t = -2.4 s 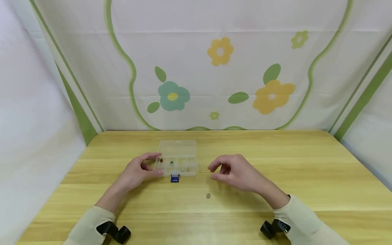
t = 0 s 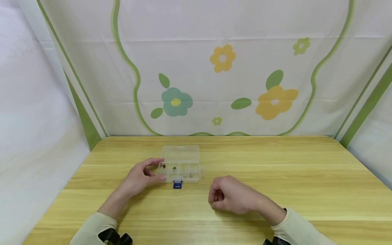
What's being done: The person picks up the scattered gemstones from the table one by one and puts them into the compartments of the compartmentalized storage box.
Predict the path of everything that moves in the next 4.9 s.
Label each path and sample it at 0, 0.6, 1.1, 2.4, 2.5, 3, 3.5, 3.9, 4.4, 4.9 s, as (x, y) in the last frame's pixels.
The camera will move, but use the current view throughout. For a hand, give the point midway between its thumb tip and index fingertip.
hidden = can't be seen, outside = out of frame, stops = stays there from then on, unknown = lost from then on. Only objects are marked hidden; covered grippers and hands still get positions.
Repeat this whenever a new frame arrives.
gray oval gemstone: hidden (210, 192) (207, 186) (174, 171) (172, 171) (171, 172) stops
right hand: (213, 208) (211, 197) (208, 190) (173, 174) (171, 174) stops

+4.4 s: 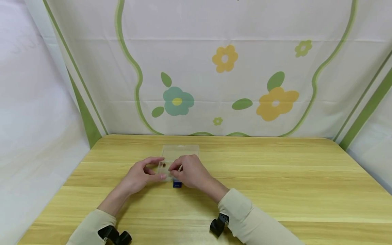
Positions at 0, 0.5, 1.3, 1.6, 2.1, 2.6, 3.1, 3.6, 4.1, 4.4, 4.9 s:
right hand: (169, 173) (169, 174) (171, 172) (179, 172) (208, 170) (233, 176) (241, 182) (239, 196) (239, 203) (240, 204) (243, 205)

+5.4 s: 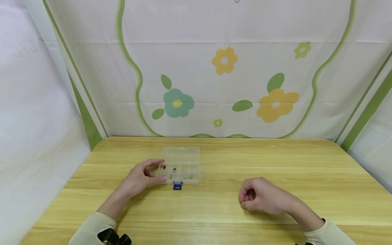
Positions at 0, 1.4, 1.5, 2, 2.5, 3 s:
small amber gemstone: hidden (229, 186) (224, 183) (202, 173) (181, 171) (165, 172)
right hand: (243, 207) (231, 190) (226, 187) (202, 176) (180, 173) (164, 174)

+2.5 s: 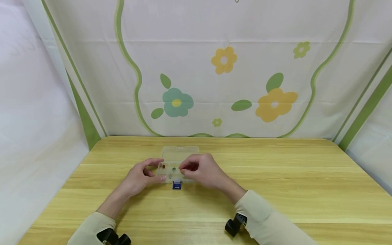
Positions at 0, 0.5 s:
small amber gemstone: (181, 170) (164, 171)
right hand: (180, 172) (164, 174)

